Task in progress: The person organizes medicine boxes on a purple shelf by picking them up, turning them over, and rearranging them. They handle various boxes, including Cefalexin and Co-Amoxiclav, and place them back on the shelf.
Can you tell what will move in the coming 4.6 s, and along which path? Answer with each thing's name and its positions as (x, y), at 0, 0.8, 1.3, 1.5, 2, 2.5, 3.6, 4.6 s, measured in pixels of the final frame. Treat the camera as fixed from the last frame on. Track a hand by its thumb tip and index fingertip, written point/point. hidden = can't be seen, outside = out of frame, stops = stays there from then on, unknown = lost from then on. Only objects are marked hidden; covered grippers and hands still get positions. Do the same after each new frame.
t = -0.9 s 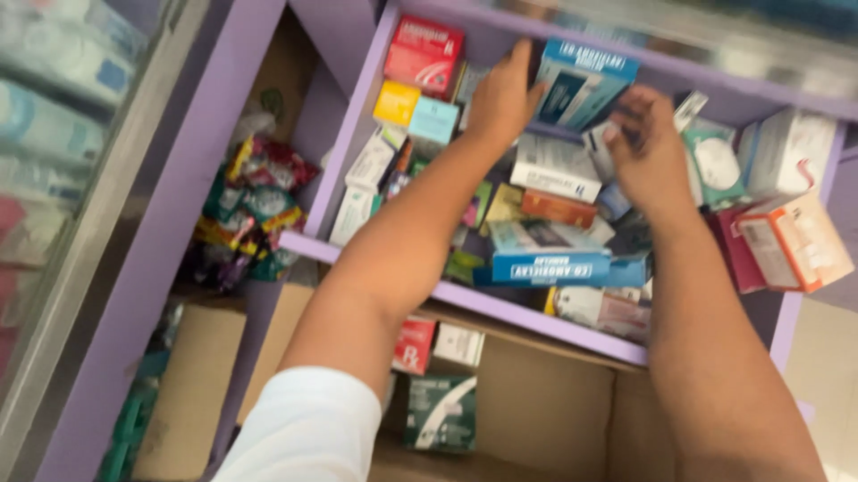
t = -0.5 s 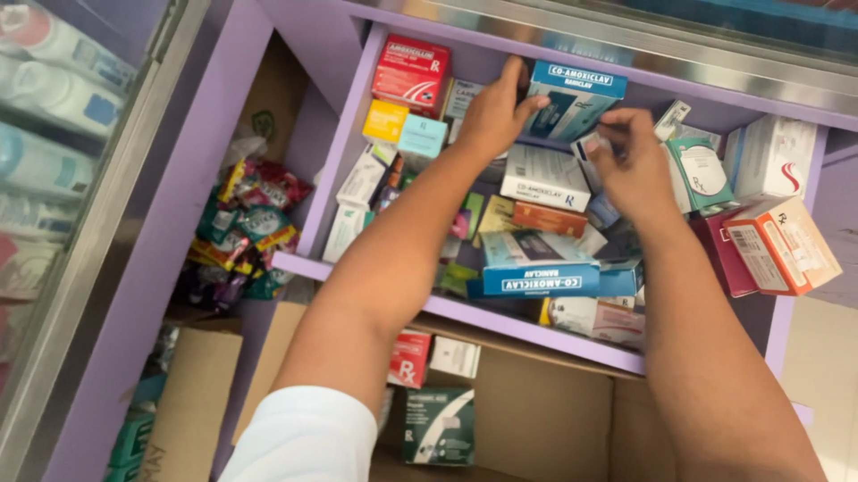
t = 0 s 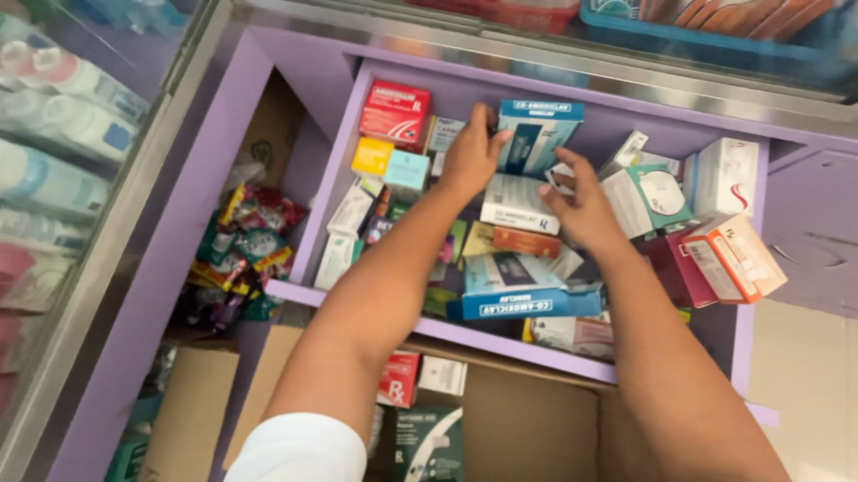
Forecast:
blue Co-Amoxiclav box: (538, 135) (572, 116) stops
blue Co-Amoxiclav box: (512, 288) (512, 288) (511, 265) (511, 268) (541, 209) (596, 141) (568, 115) (529, 134)
left hand: (509, 128)/(489, 114) (521, 128)/(501, 135) (554, 245)/(544, 228) (544, 230)/(535, 215) (523, 173)/(546, 178) (530, 173)/(549, 144) (530, 131)/(539, 85) (521, 144)/(500, 100)
right hand: (542, 190)/(558, 151) (549, 188)/(557, 154) (573, 303)/(549, 245) (557, 306)/(514, 251) (575, 221)/(571, 202) (637, 153)/(640, 123) (580, 140)/(610, 106) (554, 159)/(575, 137)

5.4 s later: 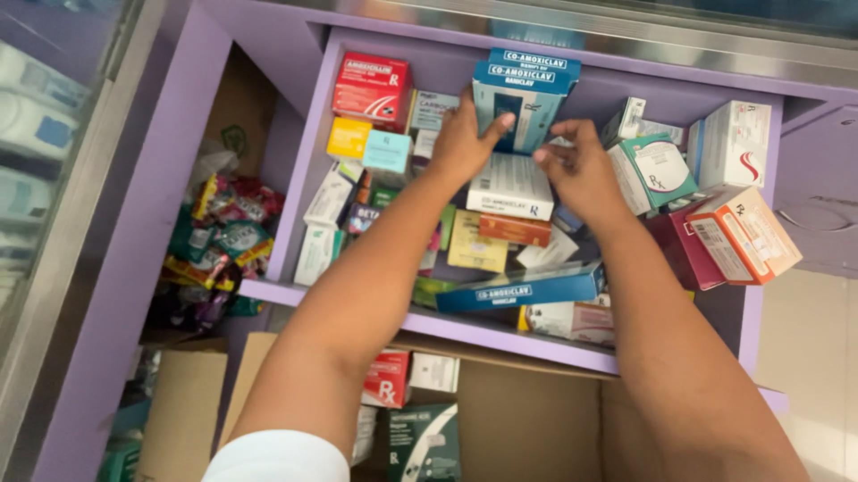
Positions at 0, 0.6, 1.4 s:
left hand: (511, 116)/(476, 85) (499, 109)/(457, 85) (498, 110)/(473, 105)
right hand: (539, 153)/(559, 131) (519, 177)/(543, 131) (521, 126)/(561, 104)

